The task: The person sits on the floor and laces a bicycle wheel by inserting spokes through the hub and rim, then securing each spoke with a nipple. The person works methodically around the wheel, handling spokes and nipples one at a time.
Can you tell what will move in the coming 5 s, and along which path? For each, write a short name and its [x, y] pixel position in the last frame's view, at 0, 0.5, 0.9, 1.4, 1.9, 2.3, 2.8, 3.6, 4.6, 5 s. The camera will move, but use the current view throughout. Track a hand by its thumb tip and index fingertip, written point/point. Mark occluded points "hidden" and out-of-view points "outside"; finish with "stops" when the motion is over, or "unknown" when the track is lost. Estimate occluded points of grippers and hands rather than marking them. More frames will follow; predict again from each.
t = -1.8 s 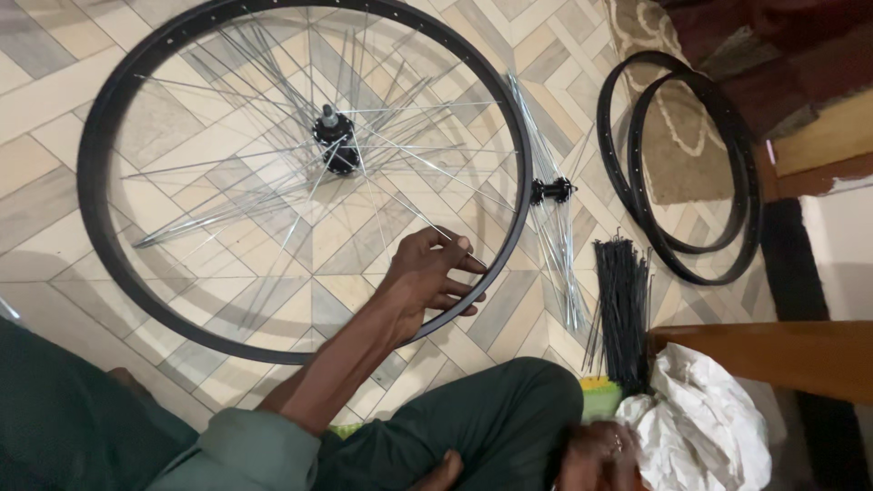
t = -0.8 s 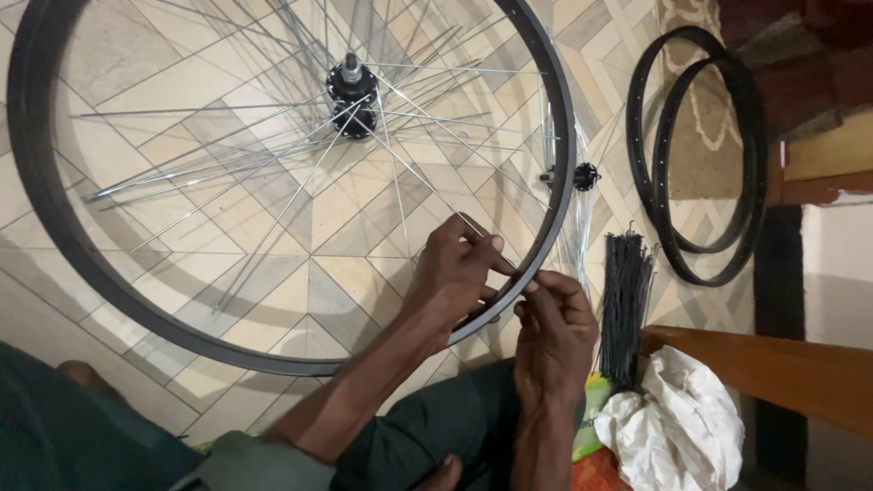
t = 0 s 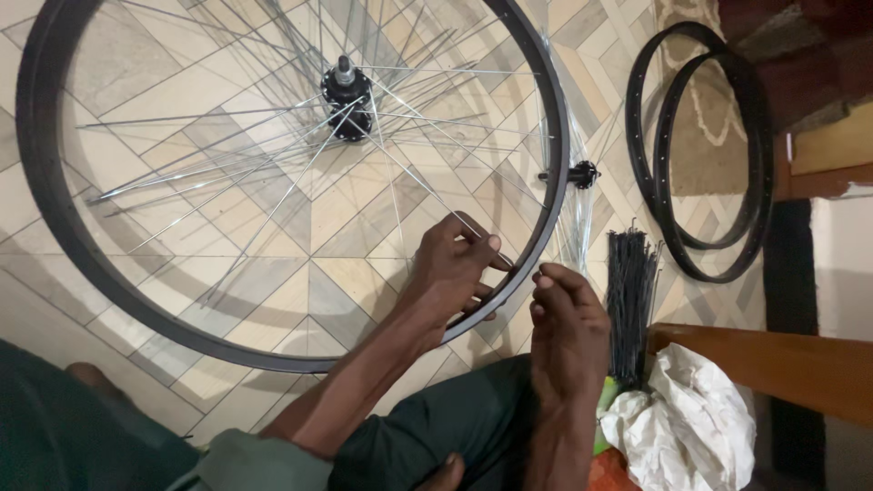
black bicycle wheel with hub and silver spokes: [303, 131] [304, 134] [305, 135] [311, 132] [314, 121] [344, 129] [337, 130] [326, 126] [336, 114] [347, 122]
left hand: [496, 236]/[487, 248] [498, 236]/[488, 247] [496, 236]/[487, 247] [499, 237]/[488, 248] [503, 242]/[480, 240] [514, 268]/[520, 246] [519, 259]/[535, 207] [525, 278]/[551, 215] [523, 305]/[498, 278] [537, 279]/[501, 280]
right hand: [545, 281]/[547, 269] [518, 287]/[530, 282] [522, 286]/[531, 280] [523, 278]/[532, 276] [512, 276]/[516, 266] [521, 283]/[521, 272] [511, 283]/[513, 269] [513, 289]/[519, 276] [538, 281]/[534, 265] [548, 287]/[541, 274]

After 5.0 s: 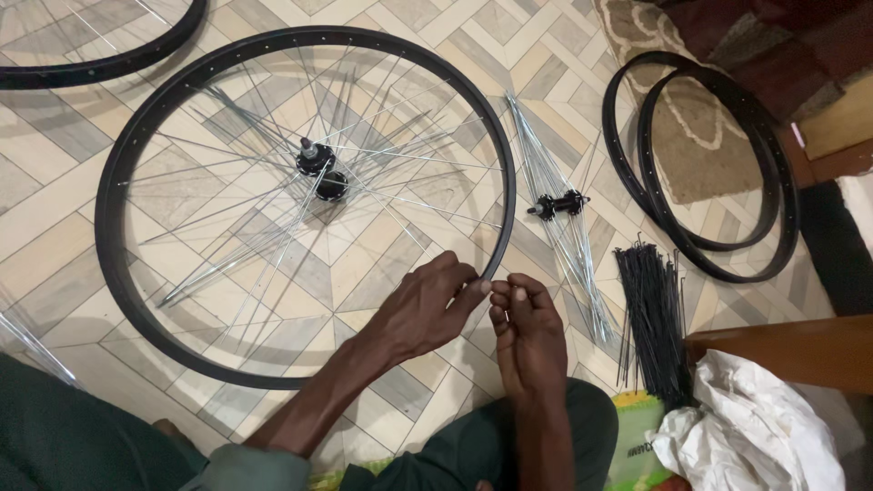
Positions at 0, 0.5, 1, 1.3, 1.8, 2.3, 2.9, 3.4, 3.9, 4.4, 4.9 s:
black bicycle wheel with hub and silver spokes: [308, 198] [297, 199] [294, 199] [289, 199] [288, 203] [285, 203] [301, 196] [301, 192] [303, 190] [299, 185] [299, 194]
small silver spoke nipples: hidden [515, 314] [506, 303] hidden hidden hidden [495, 310] stops
left hand: [487, 282]/[466, 292] [464, 281]/[470, 273] [462, 277]/[466, 265] [461, 265]/[449, 265] [449, 265]/[457, 263] [444, 265]/[453, 262] [467, 273]/[480, 233] [468, 265]/[479, 239] [470, 278]/[487, 231] [461, 273]/[481, 242] [462, 279]/[484, 235]
right hand: [520, 293]/[513, 283] [484, 297]/[489, 289] [475, 296]/[486, 288] [466, 294]/[475, 287] [470, 293]/[471, 289] [469, 293]/[469, 290] [469, 301]/[472, 292] stops

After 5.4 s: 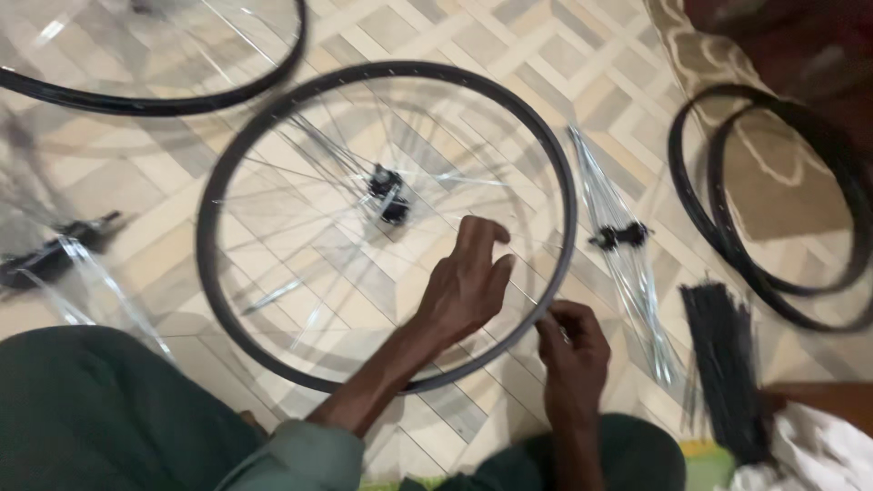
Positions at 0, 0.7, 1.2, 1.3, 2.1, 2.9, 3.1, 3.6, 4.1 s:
black bicycle wheel with hub and silver spokes: [387, 218] [406, 227] [424, 245] [430, 243] [430, 240] [443, 231] [438, 229] [433, 230] [425, 230]
left hand: [505, 265]/[499, 241] [357, 222]/[363, 195] [246, 158]/[248, 162] [249, 161]/[252, 175] [254, 174]/[258, 164] [347, 79]/[336, 80] [345, 74]/[345, 80] [352, 87]/[331, 86] [420, 247]/[395, 216]
right hand: [543, 316]/[547, 307] [533, 328]/[522, 357] [563, 358]/[562, 336] [569, 334]/[558, 358] [565, 336]/[558, 362] [566, 320]/[560, 345] [570, 319]/[562, 343] [577, 321]/[568, 345] [551, 337]/[536, 366]

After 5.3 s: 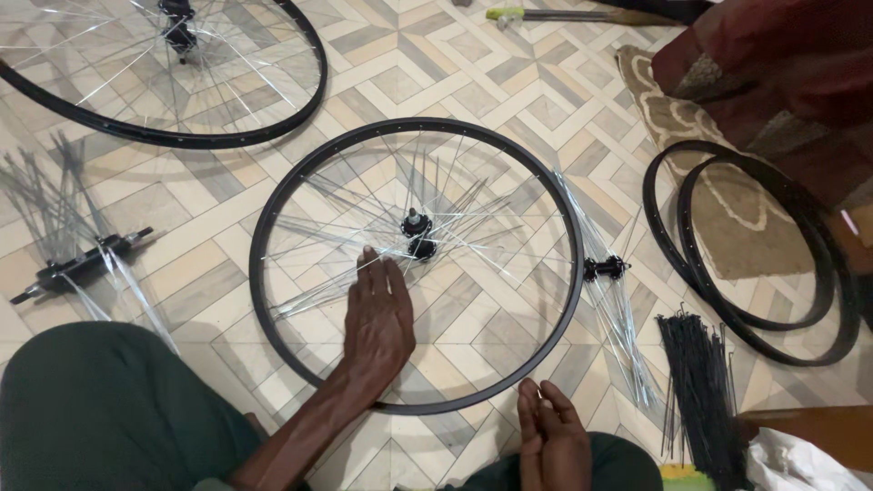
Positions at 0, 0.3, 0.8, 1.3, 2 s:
left hand: [397, 301]/[386, 262] [382, 284]/[382, 275] [418, 296]/[408, 265] [451, 281]/[429, 253] [506, 315]/[459, 286]
right hand: [547, 404]/[542, 389] [548, 391]/[549, 392] [546, 386]/[540, 390] [544, 380]/[535, 387] [554, 369]/[547, 375]

